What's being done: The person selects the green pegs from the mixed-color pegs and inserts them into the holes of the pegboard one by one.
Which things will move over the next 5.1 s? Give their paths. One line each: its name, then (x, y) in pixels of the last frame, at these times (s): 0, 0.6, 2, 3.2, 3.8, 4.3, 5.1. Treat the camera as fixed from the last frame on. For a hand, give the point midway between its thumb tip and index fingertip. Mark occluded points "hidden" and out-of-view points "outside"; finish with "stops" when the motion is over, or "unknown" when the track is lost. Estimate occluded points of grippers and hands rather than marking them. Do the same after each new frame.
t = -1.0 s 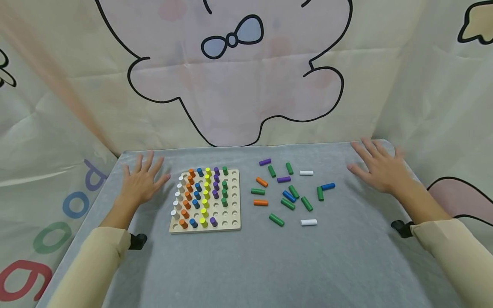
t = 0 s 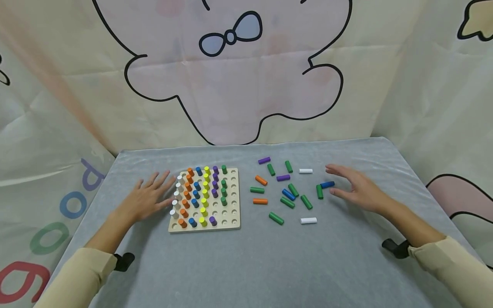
green peg: (320, 192) (320, 192) (315, 195) (311, 191) (307, 189) (296, 187) (266, 194)
right hand: (332, 179) (327, 185) (319, 191) (315, 186) (310, 184) (298, 183) (267, 191)

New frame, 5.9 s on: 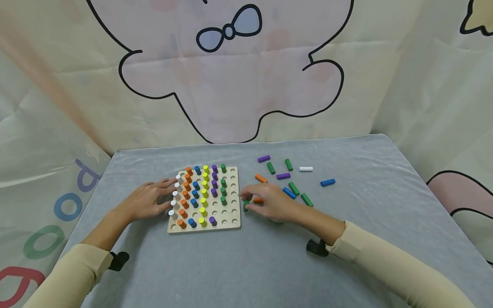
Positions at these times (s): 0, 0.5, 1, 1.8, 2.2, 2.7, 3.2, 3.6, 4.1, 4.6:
green peg: (246, 205) (236, 215) (234, 219) stops
right hand: (245, 204) (235, 214) (233, 218) (290, 191) (304, 192) (308, 196) (309, 196) (314, 195) stops

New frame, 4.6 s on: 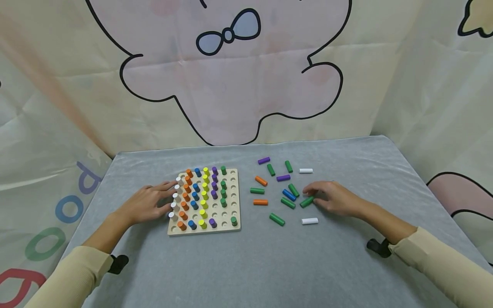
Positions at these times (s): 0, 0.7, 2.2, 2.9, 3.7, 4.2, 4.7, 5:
green peg: (307, 202) (299, 200) (257, 195) (238, 204) (233, 210) stops
right hand: (313, 198) (302, 198) (259, 194) (238, 201) (233, 208) (231, 210) (245, 199) (266, 190)

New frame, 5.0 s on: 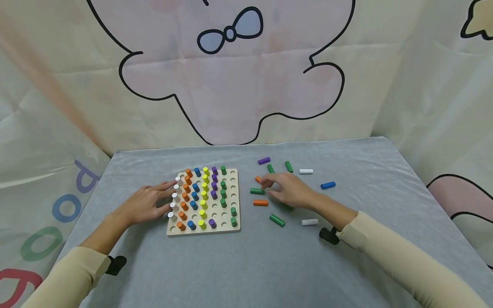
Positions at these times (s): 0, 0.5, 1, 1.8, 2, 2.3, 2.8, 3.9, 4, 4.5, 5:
green peg: (294, 191) (294, 190) (294, 190) (294, 189) (294, 188) (294, 186) hidden (259, 182) (255, 184) (239, 193) (233, 200)
right hand: (266, 190) (289, 187) (299, 188) (302, 188) (302, 186) (299, 184) unknown

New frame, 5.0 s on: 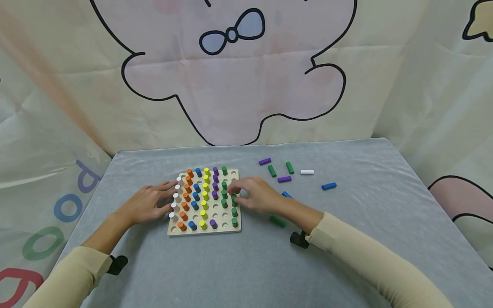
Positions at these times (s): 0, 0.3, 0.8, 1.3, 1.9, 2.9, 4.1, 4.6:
right hand: (234, 198) (233, 201) (234, 202) (252, 194) (281, 180) (295, 168) (301, 164) (296, 161)

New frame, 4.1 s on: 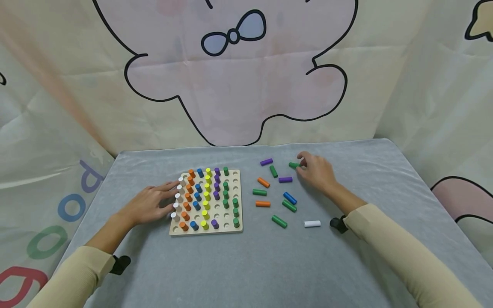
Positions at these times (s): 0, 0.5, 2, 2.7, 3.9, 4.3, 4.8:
green peg: (294, 165) (294, 165) (246, 179) (236, 190) stops
right hand: (302, 164) (298, 161) (249, 175) (237, 186) (248, 177) (271, 165) (276, 170)

